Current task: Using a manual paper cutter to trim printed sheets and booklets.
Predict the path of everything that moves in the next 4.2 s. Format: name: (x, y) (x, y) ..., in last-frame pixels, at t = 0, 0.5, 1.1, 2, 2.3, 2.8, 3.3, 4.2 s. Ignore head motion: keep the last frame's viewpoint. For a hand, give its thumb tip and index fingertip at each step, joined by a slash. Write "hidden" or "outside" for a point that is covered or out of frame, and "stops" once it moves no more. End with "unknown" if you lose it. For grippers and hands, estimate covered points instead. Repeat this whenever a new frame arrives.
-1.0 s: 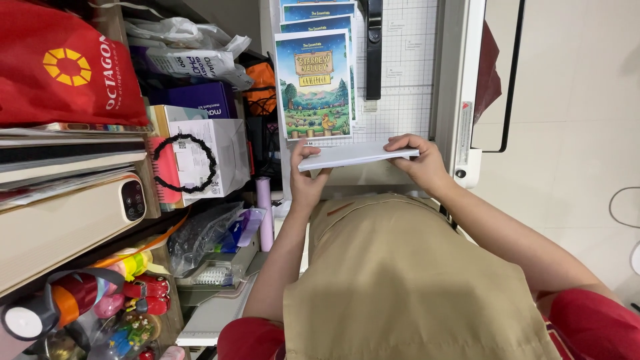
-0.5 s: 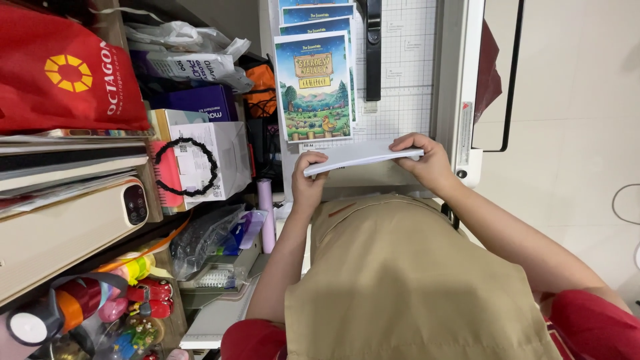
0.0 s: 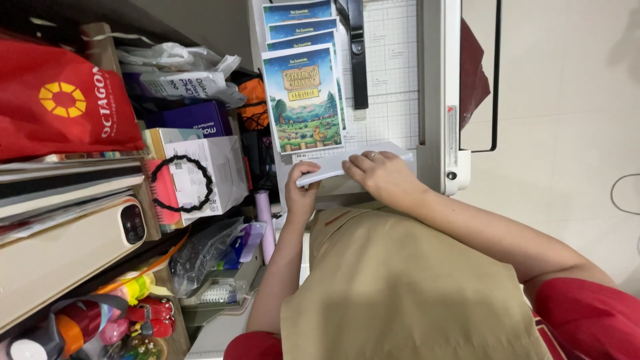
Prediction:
stack of printed booklet sheets: (352, 166) (353, 162) (400, 134) (343, 141) (343, 144) (345, 151) (349, 151) (357, 151)
black clamp crank handle: (445, 215) (445, 215) (445, 215) (445, 211) (449, 207) (446, 211) (453, 210) (459, 223)
left hand: (321, 172)/(316, 173) (319, 167)/(311, 161) (371, 156)/(365, 137) (319, 159)/(317, 143) (319, 160)/(318, 143) (321, 169)/(318, 150) (324, 169)/(322, 150) (338, 169)/(336, 154)
right hand: (355, 172)/(347, 166) (367, 163)/(362, 161) (436, 132)/(434, 125) (454, 205)/(437, 213) (416, 214)/(407, 222) (441, 213)/(445, 211) (462, 225)/(471, 226) (393, 165)/(391, 152)

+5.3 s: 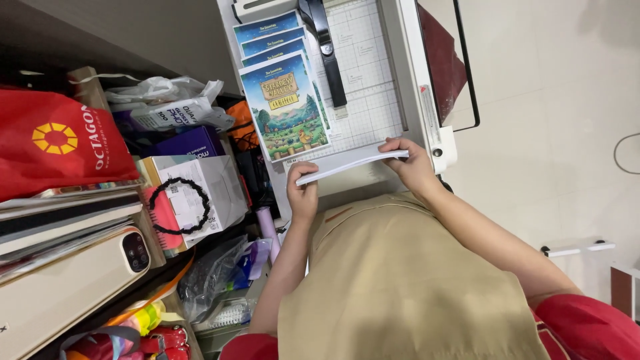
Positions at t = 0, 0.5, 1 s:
left hand: (316, 169)/(316, 171) (326, 174)/(312, 160) (328, 174)/(320, 168)
right hand: (383, 160)/(383, 147) (384, 159)/(386, 149) (377, 161)/(360, 147)

